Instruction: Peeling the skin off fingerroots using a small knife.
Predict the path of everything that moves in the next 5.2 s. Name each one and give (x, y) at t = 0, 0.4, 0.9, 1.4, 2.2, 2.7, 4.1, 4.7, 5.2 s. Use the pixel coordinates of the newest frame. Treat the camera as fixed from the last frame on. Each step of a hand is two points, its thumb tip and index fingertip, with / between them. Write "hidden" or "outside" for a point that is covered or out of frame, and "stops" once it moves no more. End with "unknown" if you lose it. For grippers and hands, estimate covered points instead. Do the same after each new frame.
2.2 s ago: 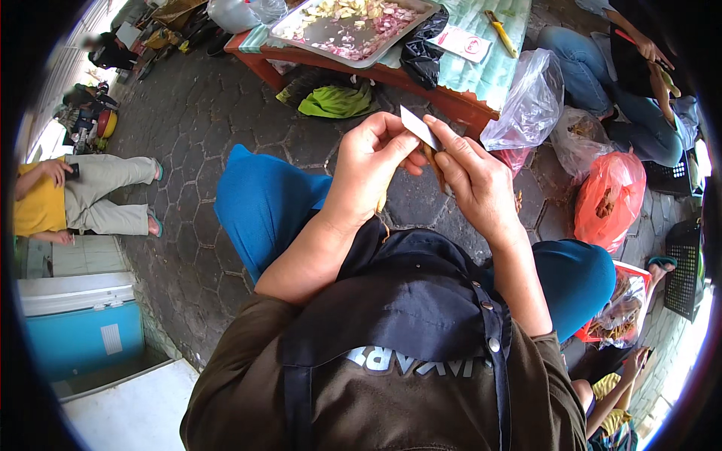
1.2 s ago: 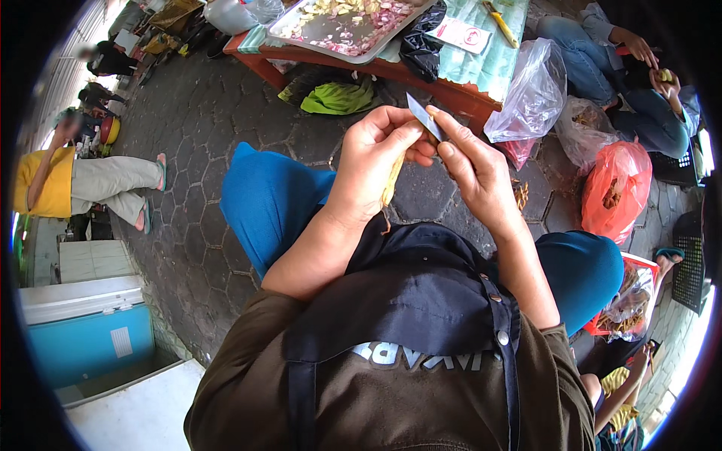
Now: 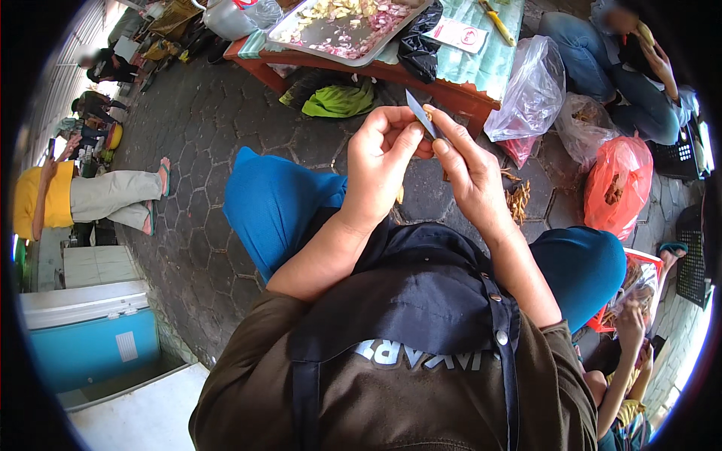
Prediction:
small red-handled knife: (431, 131) (437, 128) (434, 137) (430, 135) (425, 135) (428, 137) (430, 139) (437, 136) (425, 145)
branched fingerroot cluster: (408, 152) (434, 143) (419, 155) (414, 155) (409, 158) (410, 160) (404, 159) (399, 156) (368, 120)
left hand: (417, 127)/(419, 117) (419, 126)/(425, 116) (403, 119)/(421, 114) (409, 121)/(421, 118) (403, 122)/(417, 116) (404, 125)/(418, 119) (401, 122)/(419, 120) (398, 120)/(414, 118) (353, 105)/(362, 91)
right hand: (438, 146)/(433, 113) (449, 135)/(434, 115) (442, 152)/(439, 106) (438, 151)/(434, 108) (435, 155)/(431, 109) (437, 155)/(430, 116) (434, 156)/(431, 113) (440, 147)/(425, 120) (429, 156)/(423, 126)

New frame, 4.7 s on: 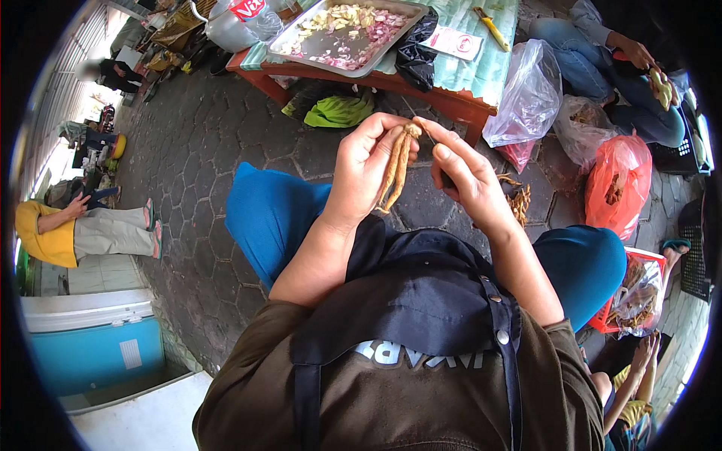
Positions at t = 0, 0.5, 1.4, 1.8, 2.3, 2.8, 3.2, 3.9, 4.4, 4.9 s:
small red-handled knife: (434, 143) (423, 153) (434, 146) (438, 143) (442, 147) (446, 151) (448, 155) (422, 152) (420, 152) (429, 134)
branched fingerroot cluster: (398, 163) (368, 130) (400, 148) (398, 148) (400, 147) (400, 148) (379, 132) (353, 130) (354, 130) (412, 147)
left hand: (397, 129)/(412, 127) (353, 116)/(362, 101) (399, 130)/(406, 121) (398, 131)/(408, 123) (400, 133)/(410, 125) (404, 134)/(414, 126) (370, 115)/(381, 104) (329, 111)/(338, 93) (330, 112)/(338, 95) (410, 146)/(410, 128)

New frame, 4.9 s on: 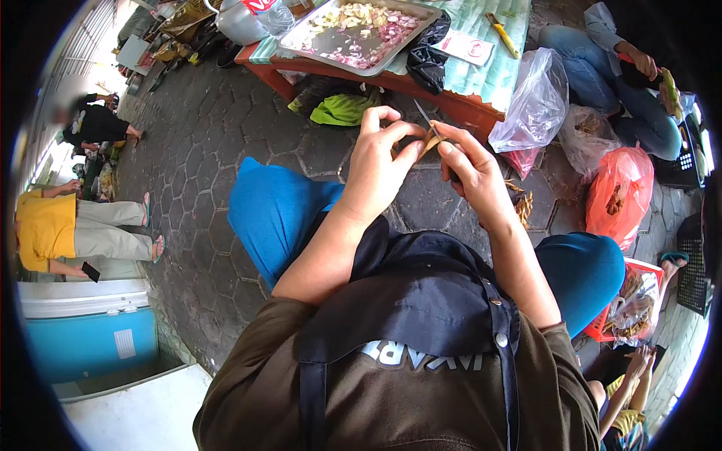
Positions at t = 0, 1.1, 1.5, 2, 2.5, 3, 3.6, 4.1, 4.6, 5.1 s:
small red-handled knife: (438, 136) (452, 143) (457, 145) (468, 143) (469, 138) (452, 149) (444, 160) (442, 165) (436, 147) (436, 137)
branched fingerroot cluster: (420, 149) (415, 162) (418, 174) (421, 186) (419, 181) (410, 170) (400, 173) (404, 186) (403, 180) (410, 178)
left hand: (418, 148)/(418, 129) (416, 148)/(418, 144) (420, 150)/(433, 140) (429, 171)/(440, 164) (431, 162)/(442, 158) (419, 147)/(432, 144) (410, 150)/(422, 140) (414, 166)/(432, 136) (414, 158)/(422, 138) (422, 161)/(428, 146)
right hand: (444, 147)/(435, 128) (458, 138)/(445, 120) (440, 152)/(438, 119) (447, 147)/(447, 147) (454, 145)/(462, 143) (448, 152)/(438, 136) (454, 158)/(429, 138) (450, 163)/(425, 150) (441, 156)/(426, 139) (442, 148)/(435, 129)

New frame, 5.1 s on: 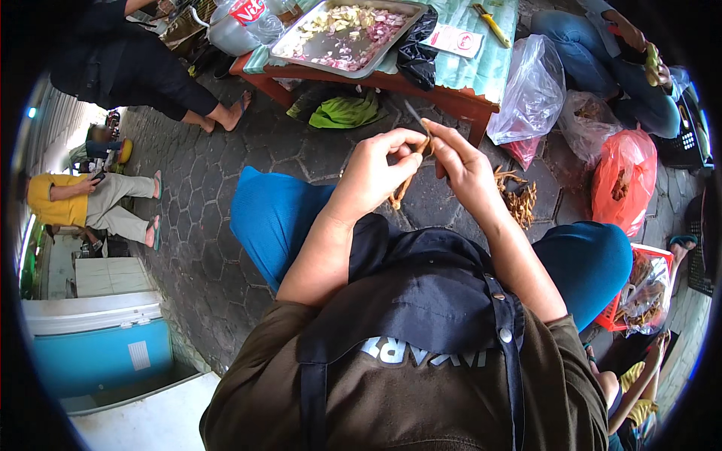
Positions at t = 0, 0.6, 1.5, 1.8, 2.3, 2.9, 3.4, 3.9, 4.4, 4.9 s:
small red-handled knife: (429, 134) (438, 143) (427, 155) (426, 156) (416, 139) (451, 150) (462, 152) (466, 147) (430, 153) (427, 148)
branched fingerroot cluster: (406, 177) (391, 167) (379, 185) (379, 187) (385, 186) (405, 143) (420, 124) (415, 114) (405, 107) (401, 104)
left hand: (417, 159)/(422, 144) (390, 135)/(398, 125) (406, 156)/(406, 147) (406, 157)/(405, 151) (414, 151)/(415, 143) (390, 115)/(395, 113) (398, 109)/(404, 101) (428, 129)/(437, 126) (404, 135)/(408, 116) (399, 134)/(404, 117)
right hand: (436, 144)/(428, 126) (444, 141)/(423, 129) (437, 171)/(424, 147) (437, 173)/(424, 149) (434, 145)/(419, 135) (427, 166)/(434, 158) (446, 143)/(448, 142) (448, 138)/(449, 130) (431, 171)/(435, 127) (431, 164)/(429, 124)

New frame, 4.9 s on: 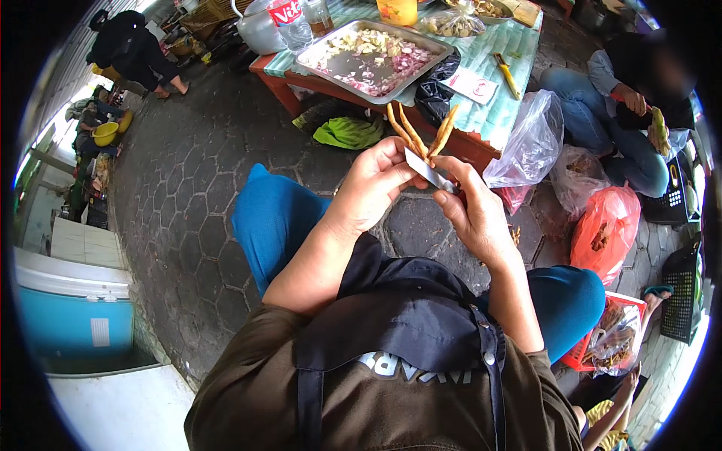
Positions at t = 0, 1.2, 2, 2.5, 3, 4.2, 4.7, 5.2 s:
small red-handled knife: (438, 182) (451, 185) (438, 185) (452, 185) (449, 185) (441, 192) (440, 171) (474, 170)
branched fingerroot cluster: (422, 138) (439, 145) (424, 137) (419, 132) (432, 135) (422, 146) (431, 166) (465, 123)
left hand: (416, 165)/(422, 150) (435, 173)/(439, 165) (419, 164)/(423, 147) (414, 160)/(419, 139) (424, 167)/(428, 140) (419, 160)/(419, 144) (429, 156)/(428, 147) (467, 126)/(465, 123)
right hand: (438, 197)/(443, 161) (455, 197)/(452, 168) (438, 198)/(444, 162) (452, 183)/(454, 153) (450, 183)/(441, 161) (439, 186)/(436, 156) (445, 183)/(447, 152) (462, 182)/(475, 157)

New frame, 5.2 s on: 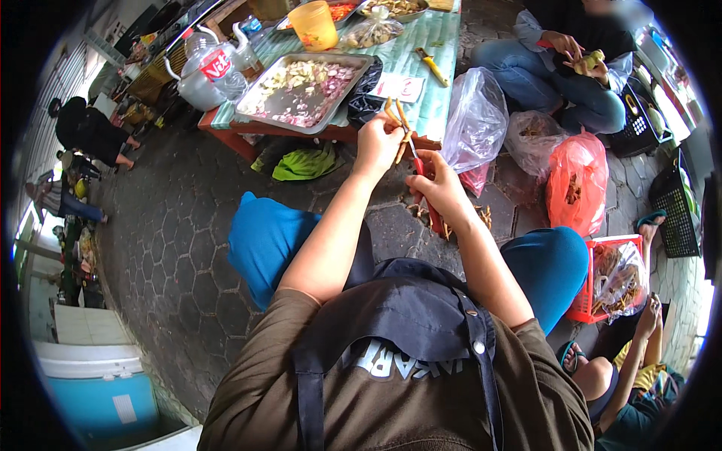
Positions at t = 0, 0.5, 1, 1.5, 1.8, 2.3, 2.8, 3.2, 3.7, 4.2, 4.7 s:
small red-handled knife: (419, 167) (421, 153) (421, 145) (418, 142) (420, 142) (418, 134) (385, 145) (372, 163) stops
branched fingerroot cluster: (398, 125) (406, 121) (409, 118) (401, 116) (405, 116) (366, 108) (350, 109) (344, 125) stops
left hand: (401, 128)/(399, 125) (403, 129)/(400, 128) (403, 128)/(403, 128) (404, 126)/(402, 126) (407, 126)/(404, 125) (376, 112)/(374, 111) (354, 124)/(354, 116) (346, 147)/(348, 131) (350, 147)/(351, 133) (347, 149)/(350, 135) (348, 150)/(348, 140)
right hand: (409, 182)/(417, 155) (423, 173)/(431, 142) (421, 167)/(433, 138) (419, 163)/(429, 136) (421, 164)/(429, 138) (418, 154)/(425, 130) (383, 166)/(393, 122) (371, 187)/(373, 143) (372, 189)/(373, 145) stops

